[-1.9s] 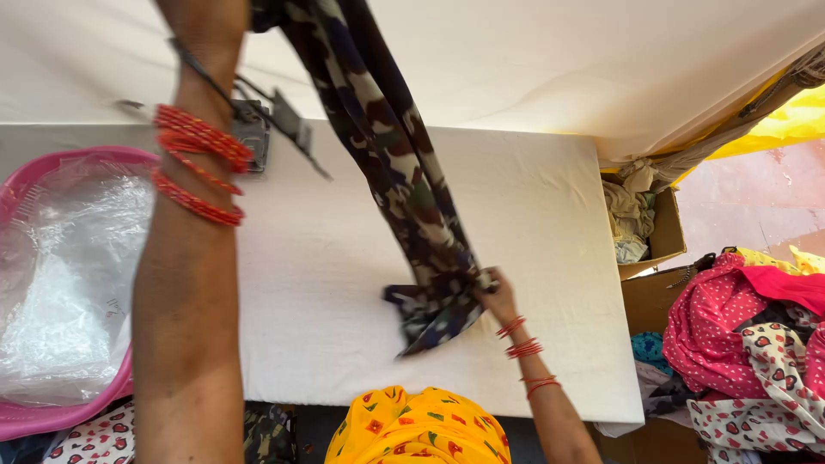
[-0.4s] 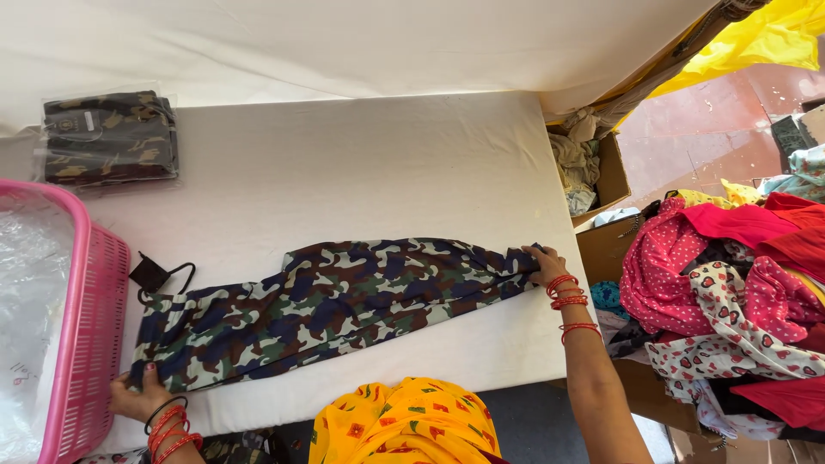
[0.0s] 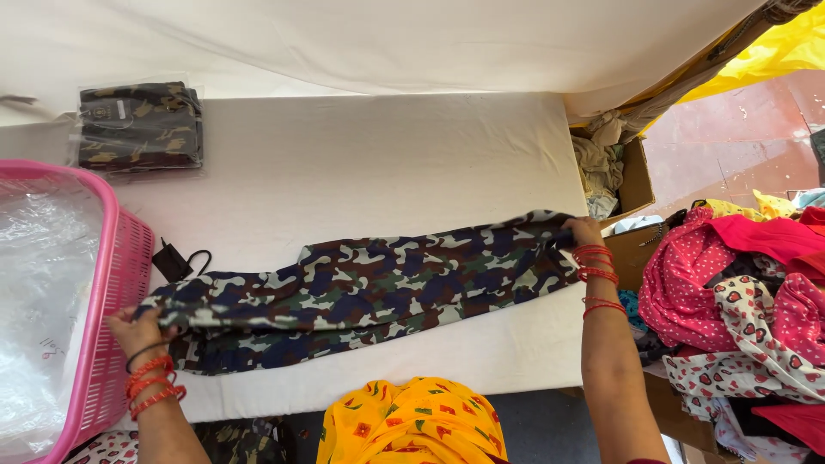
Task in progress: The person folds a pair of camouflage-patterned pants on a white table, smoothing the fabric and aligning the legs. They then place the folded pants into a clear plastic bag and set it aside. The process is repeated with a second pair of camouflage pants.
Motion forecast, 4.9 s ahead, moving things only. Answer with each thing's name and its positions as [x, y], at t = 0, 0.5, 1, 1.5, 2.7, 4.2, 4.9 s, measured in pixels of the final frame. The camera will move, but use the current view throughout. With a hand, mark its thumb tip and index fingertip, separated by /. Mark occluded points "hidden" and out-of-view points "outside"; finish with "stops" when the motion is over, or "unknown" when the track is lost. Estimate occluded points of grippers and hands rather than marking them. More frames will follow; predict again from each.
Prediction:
camouflage pants: [361, 296] [341, 266] [341, 271] [343, 279] [342, 277] [336, 285] [348, 272]
left hand: [154, 309]/[133, 308] [256, 304]/[241, 290] [219, 354]/[204, 352] [220, 377]/[200, 362] [313, 233]/[321, 209] [279, 320]/[249, 313] [286, 310]/[264, 296]
right hand: [565, 220]/[568, 220] [543, 259]/[542, 237] [559, 260]/[556, 252] [587, 306]/[581, 291] [547, 265]/[553, 258] [458, 283]/[463, 260] [562, 253]/[590, 243]

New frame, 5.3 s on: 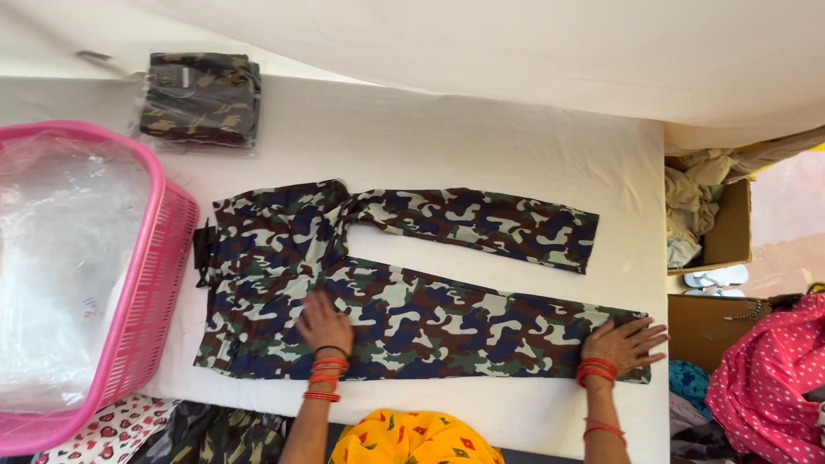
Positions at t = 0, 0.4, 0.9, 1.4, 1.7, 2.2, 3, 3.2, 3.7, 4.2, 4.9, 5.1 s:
camouflage pants: [367, 286] [357, 284] [347, 279] [358, 285] [354, 280] [356, 281] [362, 266] [365, 269] [378, 296] [370, 317] [378, 320] [379, 319]
left hand: [347, 313]/[322, 292] [275, 306]/[257, 283] [299, 302]/[281, 275] [259, 304]/[251, 280] [372, 344]/[376, 315] [259, 274]/[245, 264] [274, 183]/[278, 174] [249, 194]/[252, 188] [196, 324]/[204, 315] [191, 352]/[192, 335] [204, 337]/[173, 319] [288, 285]/[294, 269]
right hand: [602, 318]/[647, 315] [550, 315]/[585, 299] [510, 330]/[544, 310] [570, 332]/[609, 326] [400, 336]/[411, 304] [637, 297]/[671, 287] [585, 231]/[586, 209] [594, 226]/[591, 210] [640, 291]/[638, 287] [625, 359]/[625, 337] [621, 344]/[648, 339] [590, 312]/[595, 293]

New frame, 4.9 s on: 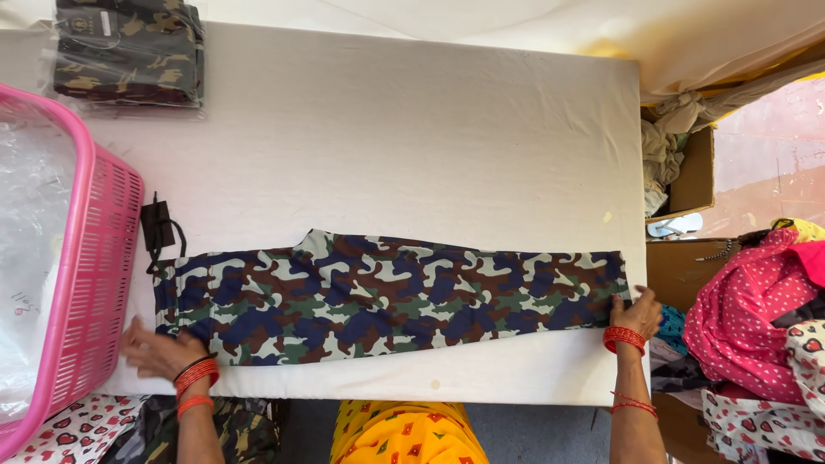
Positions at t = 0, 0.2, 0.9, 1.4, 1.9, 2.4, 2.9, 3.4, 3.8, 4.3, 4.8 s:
camouflage pants: [376, 296] [380, 295] [378, 290] [385, 263] [386, 264] [380, 263] [383, 267] [380, 274] [380, 266] [382, 270] [383, 274]
left hand: [187, 335]/[148, 319] [277, 270]/[282, 252] [318, 240]/[311, 232] [311, 208]/[307, 196] [279, 343]/[265, 313] [196, 342]/[207, 327] [355, 285]/[349, 259] [328, 239]/[328, 213] [364, 262]/[360, 233] [318, 295]/[297, 270] [262, 275]/[241, 252]
right hand: [611, 294]/[635, 288] [585, 267]/[590, 248] [580, 263]/[588, 252] [595, 235]/[603, 227] [617, 270]/[643, 260] [609, 269]/[625, 277] [427, 283]/[436, 250] [602, 237]/[626, 220] [551, 244]/[582, 224] [569, 258]/[602, 240] [589, 256]/[619, 240]

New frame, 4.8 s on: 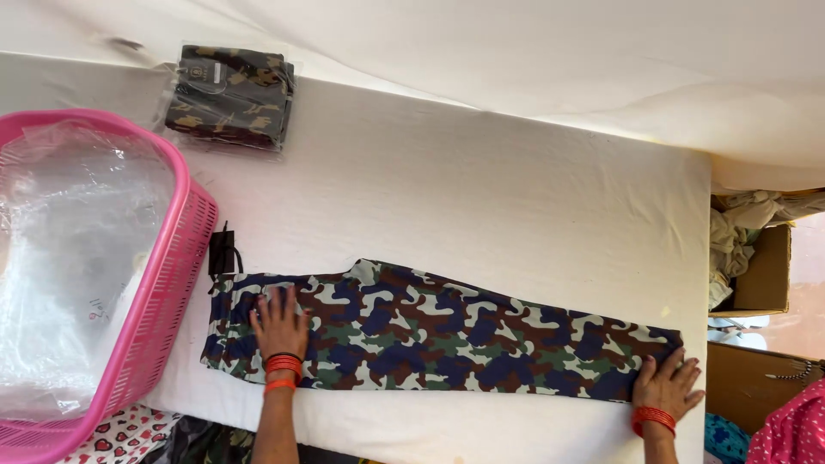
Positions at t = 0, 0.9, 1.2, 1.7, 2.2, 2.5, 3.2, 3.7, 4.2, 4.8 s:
camouflage pants: [425, 333] [420, 320] [420, 330] [416, 336] [416, 336] [420, 333] [420, 334] [430, 329] [420, 334] [371, 343]
left hand: [311, 311]/[297, 286] [308, 351]/[294, 320] [350, 282]/[363, 251] [354, 281]/[368, 275] [393, 303]/[392, 276] [401, 312]/[401, 278] [407, 317]/[403, 285] [424, 355]/[413, 329] [416, 367]/[411, 349] [406, 325]/[427, 323]
right hand: [644, 354]/[679, 344] [545, 367]/[578, 349] [498, 326]/[513, 300] [440, 296]/[431, 282] [412, 316]/[419, 285] [438, 316]/[450, 282] [596, 336]/[630, 320] [661, 358]/[696, 356] [632, 353]/[666, 360] [423, 399]/[433, 371]

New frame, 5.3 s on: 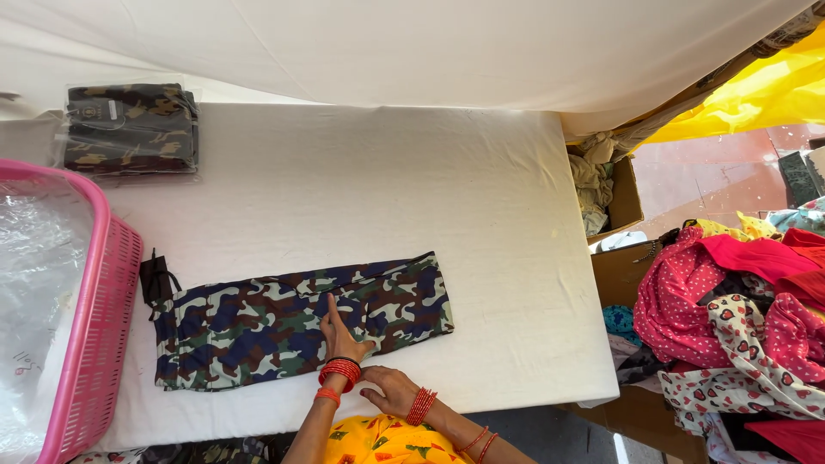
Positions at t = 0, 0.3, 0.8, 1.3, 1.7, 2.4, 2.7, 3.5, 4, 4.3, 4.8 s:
camouflage pants: [307, 322] [305, 322] [328, 322] [318, 321] [310, 316] [306, 317] [307, 316] [306, 323] [381, 309] [406, 307] [381, 297]
left hand: [377, 339]/[325, 293] [360, 322]/[349, 286] [482, 262]/[474, 219] [398, 270]/[394, 232] [316, 313]/[309, 297] [308, 323]/[303, 292] [314, 326]/[307, 302] [351, 294]/[330, 274] [418, 287]/[403, 267] [449, 293]/[447, 277] [424, 323]/[437, 320]
right hand: [362, 394]/[355, 384] [363, 397]/[354, 380] [410, 331]/[422, 308] [418, 328]/[430, 314] [409, 339]/[421, 341] [405, 336]/[404, 310] [409, 314]/[415, 281] [422, 291]/[432, 290] [495, 282]/[490, 276] [485, 271]/[486, 266] [337, 282]/[345, 272]

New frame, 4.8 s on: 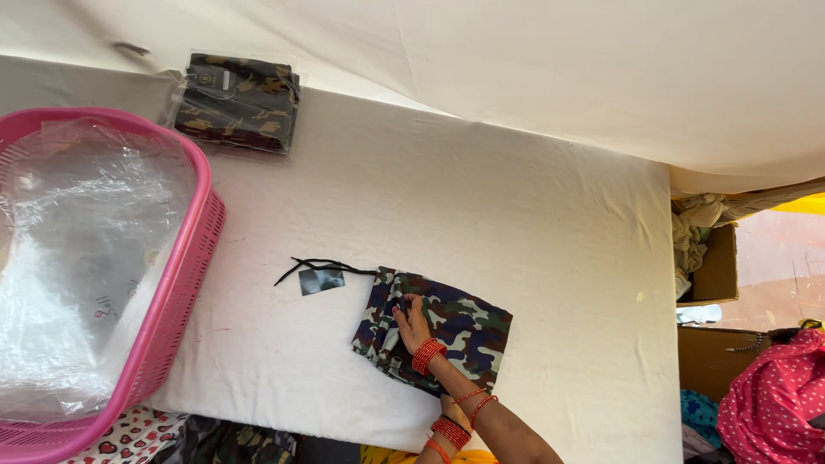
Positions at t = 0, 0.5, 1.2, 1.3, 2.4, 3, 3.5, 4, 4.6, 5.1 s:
camouflage pants: [436, 331] [432, 336] [429, 342] [429, 341] [443, 311] [455, 311] stops
left hand: [473, 369]/[485, 366] [436, 414]/[438, 430] [389, 308]/[385, 283] [386, 314]/[382, 288] [449, 377]/[447, 381] [371, 401]/[354, 370] [438, 384]/[442, 378] [339, 365]/[340, 354] [155, 314]/[107, 297] [184, 292]/[186, 285]
right hand: [395, 306]/[405, 296] [394, 319]/[399, 306] [478, 333]/[507, 318] [482, 342]/[510, 328] [479, 260]/[481, 239] [488, 406]/[494, 381] [442, 399]/[440, 382] [444, 355]/[451, 336] [428, 373]/[435, 341] [449, 381]/[459, 358]

